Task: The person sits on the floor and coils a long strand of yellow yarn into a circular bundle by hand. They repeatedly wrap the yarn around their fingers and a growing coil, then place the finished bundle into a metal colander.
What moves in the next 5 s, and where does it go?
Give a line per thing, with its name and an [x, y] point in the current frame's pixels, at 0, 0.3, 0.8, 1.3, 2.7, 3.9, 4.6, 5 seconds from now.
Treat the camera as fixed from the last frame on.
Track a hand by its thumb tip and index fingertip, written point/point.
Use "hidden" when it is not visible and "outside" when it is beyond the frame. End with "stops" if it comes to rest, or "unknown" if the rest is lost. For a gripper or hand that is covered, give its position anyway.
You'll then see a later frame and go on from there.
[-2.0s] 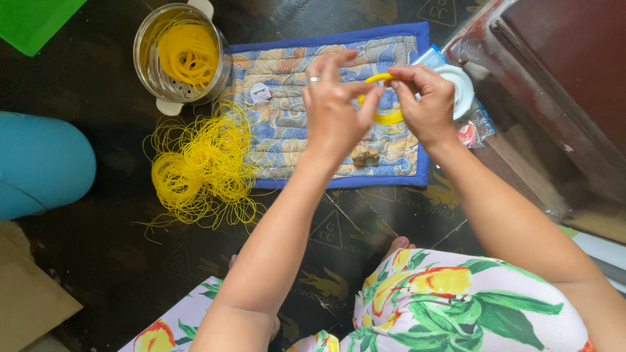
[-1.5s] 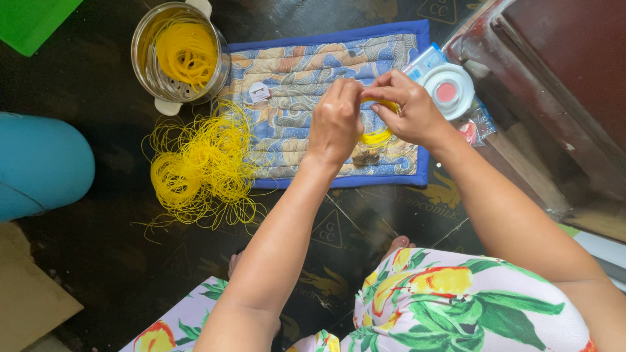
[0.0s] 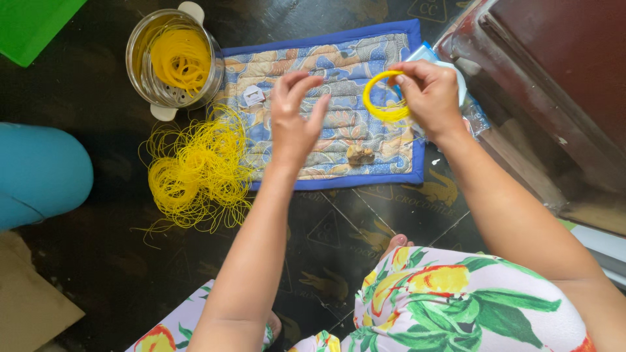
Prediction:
small coil of yellow yarn: [387, 96] [375, 111] [365, 127] [393, 103] [364, 116] [359, 145] [390, 102] [366, 116]
left hand: [329, 106]/[322, 91] [371, 107]/[368, 99] [353, 94]/[354, 97] [342, 142]/[343, 145] [351, 111]/[354, 102] [348, 104]/[356, 109] [324, 123]/[318, 110] [365, 114]/[360, 108]
right hand: [398, 76]/[392, 68] [379, 93]/[373, 83] [366, 114]/[355, 95] [395, 81]/[388, 76] [367, 97]/[367, 87] [357, 136]/[343, 117] [394, 84]/[389, 75] [371, 99]/[366, 88]

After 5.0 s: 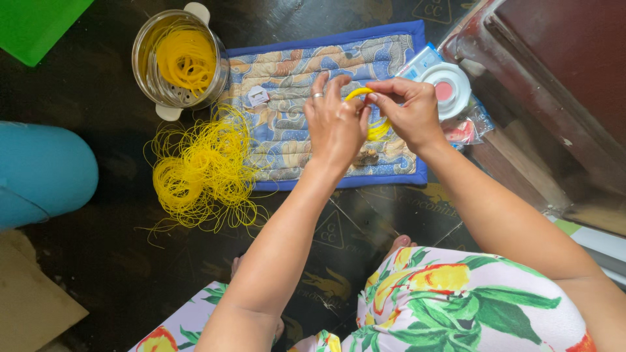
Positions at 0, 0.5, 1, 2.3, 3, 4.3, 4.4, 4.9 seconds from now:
small coil of yellow yarn: [368, 113] [366, 130] [370, 123] [368, 126] [384, 103] [367, 120] [374, 114] [372, 112]
left hand: [367, 112]/[362, 106] [348, 105]/[346, 102] [341, 118]/[343, 119] [352, 99]/[353, 93] [321, 120]/[319, 112] [357, 115]/[359, 113] [353, 127]/[353, 126] [355, 109]/[349, 100]
right hand: [372, 97]/[368, 85] [364, 115]/[351, 96] [374, 104]/[363, 96] [367, 111]/[355, 92] [387, 87]/[381, 80] [370, 103]/[364, 94] [376, 97]/[371, 90] [380, 96]/[375, 87]

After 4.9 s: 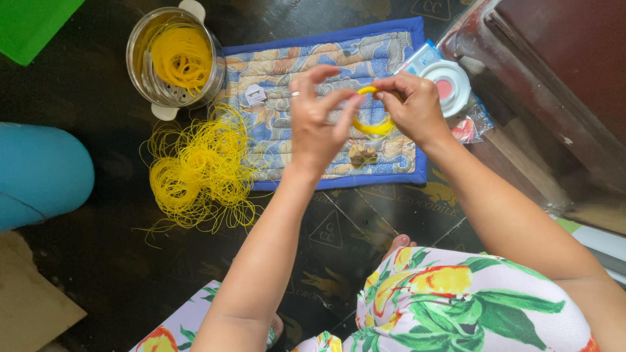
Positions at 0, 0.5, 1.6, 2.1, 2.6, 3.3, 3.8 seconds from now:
small coil of yellow yarn: [372, 110] [370, 126] [375, 121] [385, 103] [368, 118] [356, 136] [376, 106]
left hand: [355, 107]/[348, 98] [352, 102]/[353, 98] [361, 125]/[363, 127] [335, 117]/[326, 99] [369, 114]/[367, 106] [346, 114]/[346, 118] [333, 113]/[326, 93]
right hand: [381, 93]/[375, 85] [365, 110]/[363, 99] [369, 103]/[366, 95] [386, 84]/[382, 76] [370, 101]/[364, 91] [362, 119]/[349, 104] [383, 89]/[376, 81]

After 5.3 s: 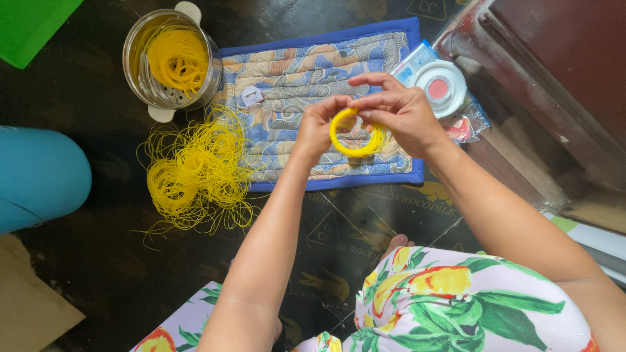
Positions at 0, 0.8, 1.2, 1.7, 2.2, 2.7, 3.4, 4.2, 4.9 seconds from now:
small coil of yellow yarn: [356, 132] [364, 117] [362, 126] [363, 132] [358, 138] [368, 124] [364, 116] [349, 126] [359, 130]
left hand: [354, 111]/[357, 108] [370, 117]/[364, 108] [360, 128]/[360, 124] [349, 107]/[354, 101] [339, 95]/[344, 101] [355, 129]/[361, 131] [366, 117]/[363, 112] [330, 91]/[330, 86] [351, 98]/[350, 92]
right hand: [366, 114]/[357, 104] [370, 101]/[364, 91] [367, 108]/[370, 101] [363, 112]/[365, 106] [357, 124]/[347, 107] [369, 105]/[363, 97] [369, 100]/[365, 90] [355, 120]/[345, 101] [361, 114]/[356, 112]

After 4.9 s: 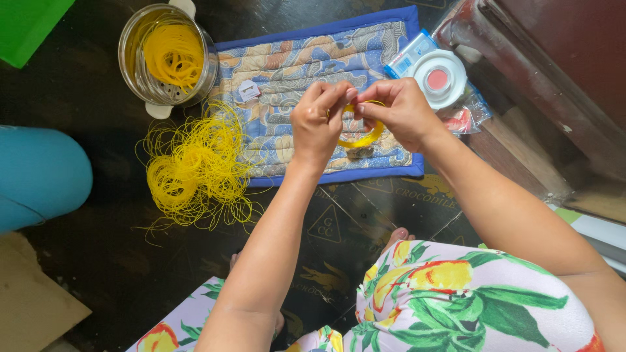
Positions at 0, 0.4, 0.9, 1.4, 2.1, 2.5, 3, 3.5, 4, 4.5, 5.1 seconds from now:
small coil of yellow yarn: [359, 124] [353, 127] [367, 111] [357, 118] [362, 109] [360, 111] [358, 112] [356, 117] [355, 116] [357, 114] [360, 117]
left hand: [349, 92]/[349, 86] [342, 90]/[347, 89] [334, 98]/[322, 78] [352, 116]/[353, 83] [330, 108]/[328, 101] [343, 98]/[341, 88] [352, 104]/[352, 95] [350, 105]/[346, 92] [348, 108]/[346, 100] [350, 101]/[349, 91] [358, 107]/[346, 104]
right hand: [360, 108]/[356, 106] [356, 113]/[350, 94] [371, 92]/[364, 86] [365, 106]/[357, 103] [374, 91]/[370, 87] [372, 93]/[367, 90] [365, 96]/[365, 87] [360, 102]/[362, 90] [361, 101]/[362, 90] [364, 98]/[364, 88] [359, 103]/[362, 87]

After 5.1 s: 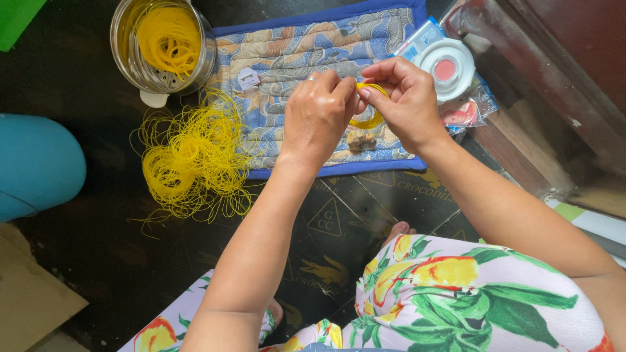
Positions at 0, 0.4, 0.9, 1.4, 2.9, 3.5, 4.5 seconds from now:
small coil of yellow yarn: [364, 106] [358, 106] [363, 107] [364, 108] [364, 127] [365, 119] [355, 126]
left hand: [362, 96]/[349, 92] [348, 88]/[342, 87] [357, 100]/[352, 78] [353, 90]/[351, 70] [330, 116]/[342, 111] [341, 83]/[334, 61] [356, 105]/[354, 95]
right hand: [362, 92]/[366, 74] [365, 90]/[363, 78] [365, 88]/[364, 83] [364, 89]/[364, 83] [356, 114]/[353, 110] [363, 104]/[359, 97] [393, 63]/[391, 65]

